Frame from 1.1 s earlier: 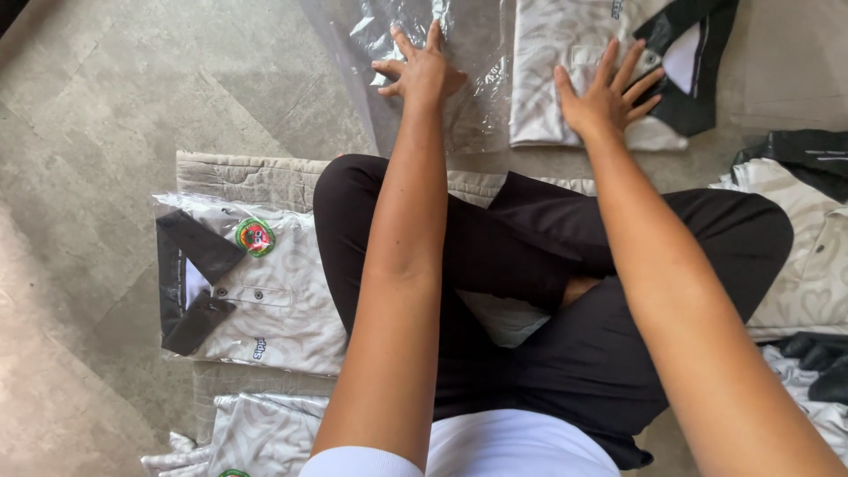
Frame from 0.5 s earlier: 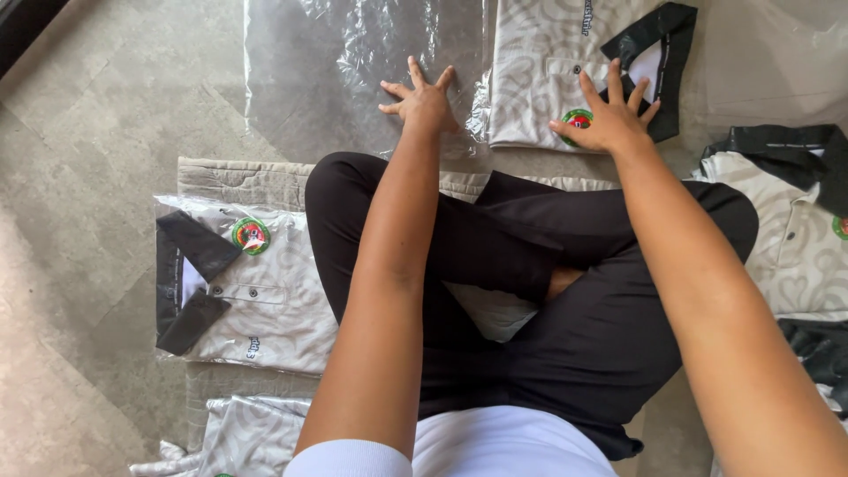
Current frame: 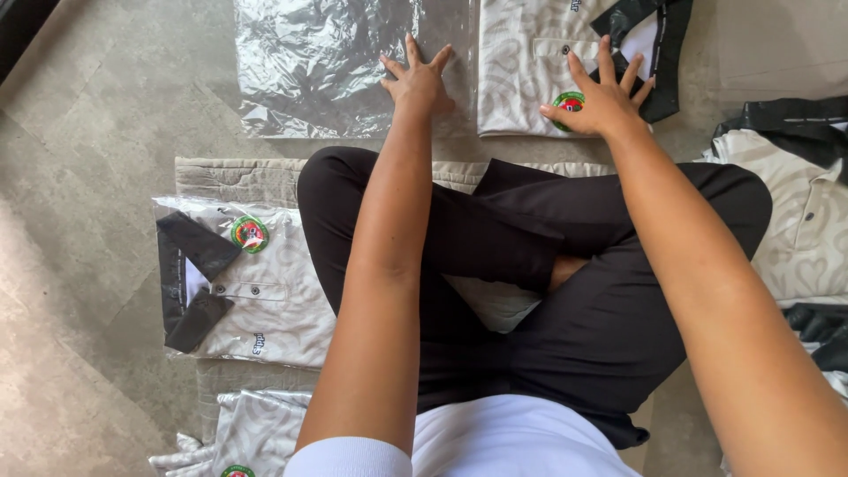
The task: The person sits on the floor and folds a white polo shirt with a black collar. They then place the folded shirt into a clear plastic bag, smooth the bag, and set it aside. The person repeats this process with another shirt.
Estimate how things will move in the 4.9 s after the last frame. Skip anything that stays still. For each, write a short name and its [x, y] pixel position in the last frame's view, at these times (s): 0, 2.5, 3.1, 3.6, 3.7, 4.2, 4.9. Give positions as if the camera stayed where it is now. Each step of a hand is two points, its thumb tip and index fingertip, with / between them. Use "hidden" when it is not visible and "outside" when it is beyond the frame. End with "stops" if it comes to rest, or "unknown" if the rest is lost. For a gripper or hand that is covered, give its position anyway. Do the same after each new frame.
white polo shirt with black collar: [572, 61] [571, 47] [579, 86] [579, 92] [578, 95] [580, 101] [579, 102]
left hand: [441, 107]/[448, 46] [509, 89]/[537, 49] [476, 54]/[464, 43] [498, 138]/[511, 85] [496, 137]/[508, 89] [511, 134]/[501, 111] [528, 137]/[529, 77]
right hand: [542, 111]/[570, 56] [587, 19]/outside [580, 113]/[582, 99] [583, 118]/[587, 106] [579, 125]/[587, 115] [545, 145]/[576, 139] [535, 125]/[536, 71]

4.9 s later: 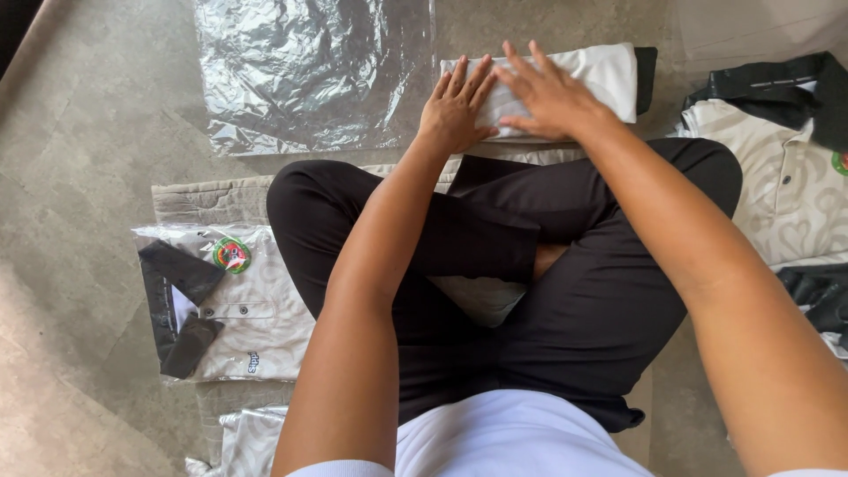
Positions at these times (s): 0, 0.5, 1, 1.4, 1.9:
left hand: [501, 132]/[495, 72] [497, 133]/[495, 72] [454, 99]/[455, 77] [470, 129]/[455, 105] [470, 138]/[469, 115]
right hand: [504, 120]/[500, 67] [538, 83]/[559, 27] [512, 131]/[510, 73] stops

